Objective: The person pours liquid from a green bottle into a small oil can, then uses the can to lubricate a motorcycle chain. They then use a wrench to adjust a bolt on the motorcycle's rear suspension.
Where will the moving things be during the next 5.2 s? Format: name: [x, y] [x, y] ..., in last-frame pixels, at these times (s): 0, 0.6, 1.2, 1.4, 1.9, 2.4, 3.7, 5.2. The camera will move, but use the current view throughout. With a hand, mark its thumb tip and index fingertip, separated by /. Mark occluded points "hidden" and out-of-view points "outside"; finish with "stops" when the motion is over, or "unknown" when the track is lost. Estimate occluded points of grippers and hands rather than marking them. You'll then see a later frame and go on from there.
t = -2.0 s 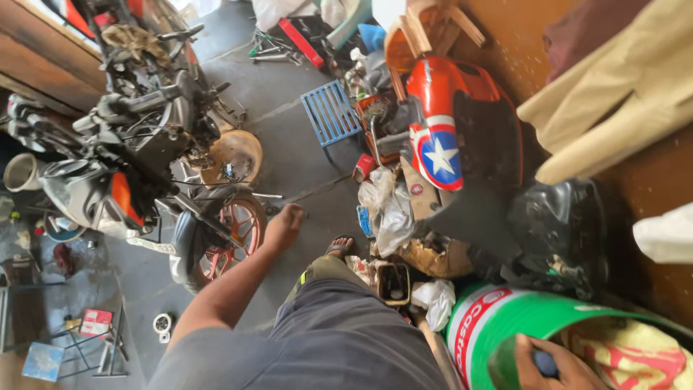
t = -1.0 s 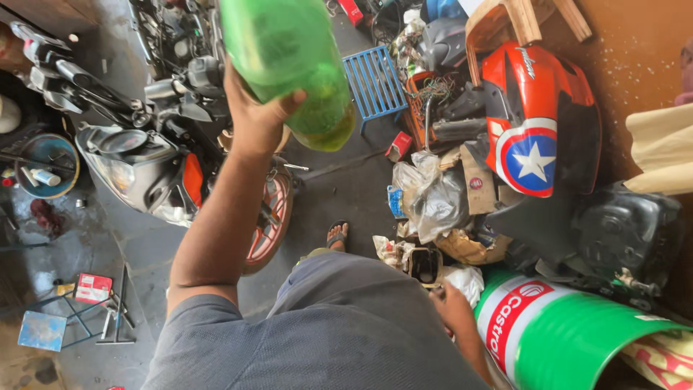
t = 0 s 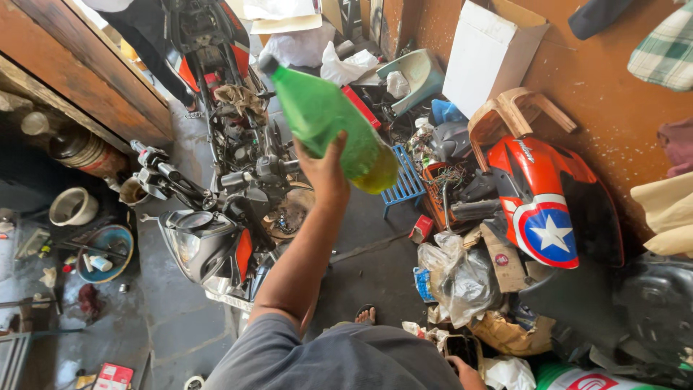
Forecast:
green plastic bottle: [334, 128] [386, 172] [417, 251] [415, 254] [443, 276] [508, 350] outside outside
dark blue bottle cap: [267, 64] [347, 111] [390, 220] [399, 218] [453, 263] [515, 370] hidden hidden
left hand: [343, 135]/[311, 119] [396, 184]/[364, 159] [419, 293]/[406, 216] [421, 299]/[404, 218] [449, 319]/[435, 236] [490, 375]/[522, 316] outside outside
right hand: [437, 365]/[439, 348] [461, 302]/[479, 277] [414, 298]/[444, 223] [417, 305]/[436, 229] [429, 312]/[458, 264] outside/[609, 387] outside outside

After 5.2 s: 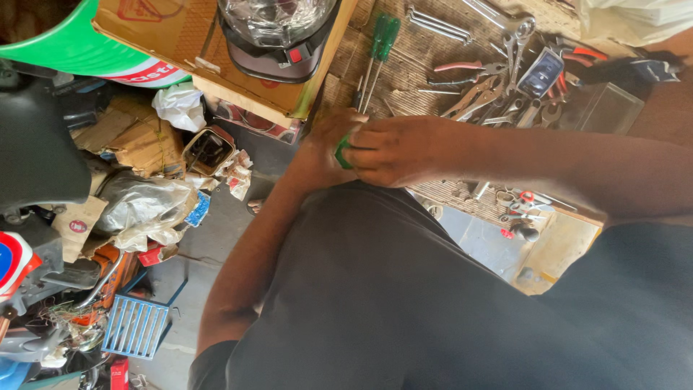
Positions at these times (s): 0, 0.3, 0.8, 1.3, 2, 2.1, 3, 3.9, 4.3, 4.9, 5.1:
green plastic bottle: [344, 153] [343, 142] [334, 134] [327, 136] [337, 144] [337, 142] [345, 157] [421, 234] [460, 222] [470, 203] [465, 204]
dark blue bottle cap: hidden [350, 137] [347, 138] [343, 140] hidden hidden hidden [378, 106] stops
small yellowish oil can: hidden hidden hidden hidden hidden hidden [403, 164] [403, 164] [404, 157] [408, 177] [404, 181]
left hand: [363, 168]/[362, 120] [364, 159]/[354, 111] [350, 168]/[346, 103] [340, 175]/[327, 106] [359, 170]/[350, 113] [355, 165]/[354, 113] [359, 163]/[351, 153] [393, 233]/[421, 175] [406, 184]/[398, 141] [414, 183]/[413, 158] [412, 190]/[408, 165]
right hand: [391, 163]/[370, 158] [382, 151]/[353, 124] [378, 160]/[350, 147] [362, 162]/[338, 151] [356, 167]/[340, 132] [367, 159]/[345, 136] [372, 119]/[380, 100] [394, 258]/[449, 220] [447, 257]/[487, 209] [470, 228]/[490, 182] [470, 229]/[484, 180]

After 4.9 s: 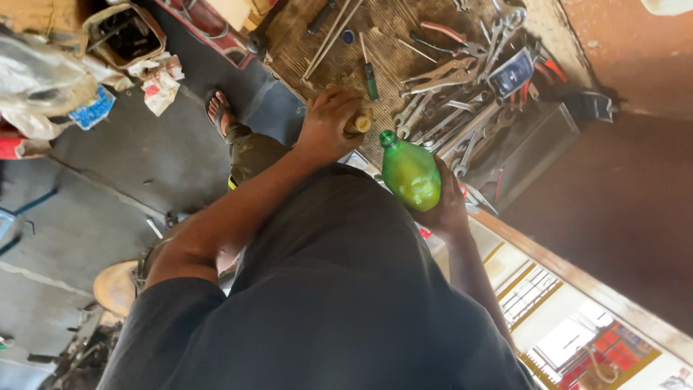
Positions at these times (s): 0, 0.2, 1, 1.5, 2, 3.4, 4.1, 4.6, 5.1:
left hand: [361, 134]/[368, 103] [356, 142]/[360, 110] stops
right hand: [402, 201]/[438, 155] [402, 201]/[433, 151] [404, 201]/[432, 155] [409, 201]/[434, 156] [409, 200]/[435, 156] [408, 204]/[435, 157] [415, 206]/[443, 159] stops

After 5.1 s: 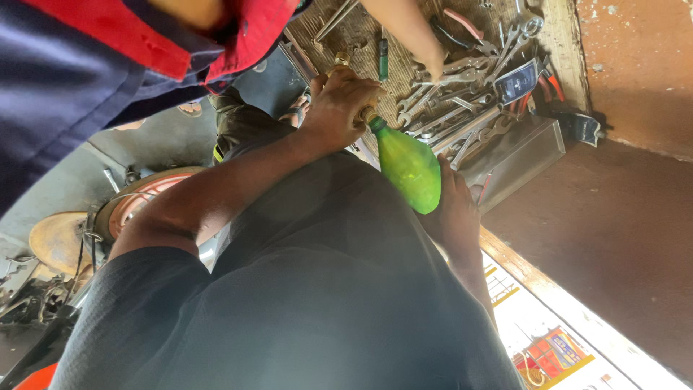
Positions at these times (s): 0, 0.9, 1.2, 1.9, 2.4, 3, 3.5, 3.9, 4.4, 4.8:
green plastic bottle: [409, 168] [408, 168] [408, 167] [415, 165] [415, 169] [415, 158] [415, 147] [413, 138] stops
small yellowish oil can: [362, 110] [354, 99] [353, 94] [366, 87] [366, 92] [365, 79] [361, 69] [359, 57] stops
left hand: [361, 124]/[380, 91] [363, 121]/[381, 94] [365, 120]/[381, 93] [378, 117]/[399, 85] [379, 121]/[399, 91] [379, 107]/[401, 79] [378, 96]/[399, 64] [376, 85]/[394, 50] stops
right hand: [408, 198]/[444, 156] [407, 197]/[442, 157] [407, 196]/[443, 157] [408, 202]/[450, 157] [407, 210]/[450, 162] [408, 202]/[449, 150] [407, 192]/[447, 136] [408, 184]/[449, 126] stops

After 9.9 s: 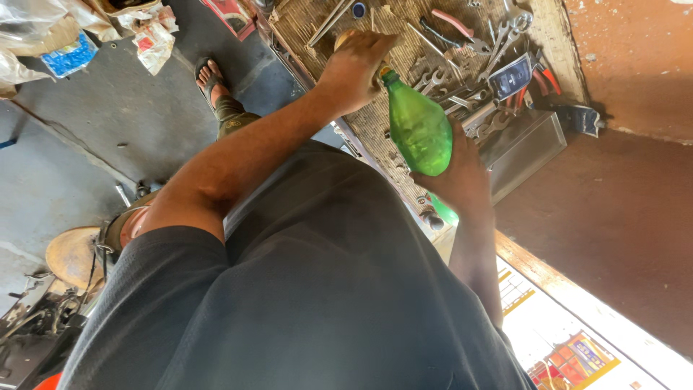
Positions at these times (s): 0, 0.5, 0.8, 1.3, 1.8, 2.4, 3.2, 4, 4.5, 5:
green plastic bottle: [419, 128] [439, 142] [449, 149] [467, 162] [431, 174] [329, 121] outside outside outside outside
dark blue bottle cap: [358, 10] [358, 10] [358, 10] [358, 10] outside [364, 44] outside hidden hidden hidden
small yellowish oil can: [360, 51] [384, 59] [378, 69] stops
left hand: [377, 81]/[398, 38] [387, 82]/[401, 28] [380, 91]/[394, 42] [351, 29]/outside [373, 2]/outside [371, 62]/[415, 41] outside unknown
right hand: [414, 180]/[455, 119] [406, 167]/[459, 133] [410, 172]/[463, 145] [420, 171]/[469, 153] [379, 177]/[460, 166] [292, 153]/[371, 117] [220, 71]/outside outside outside unknown

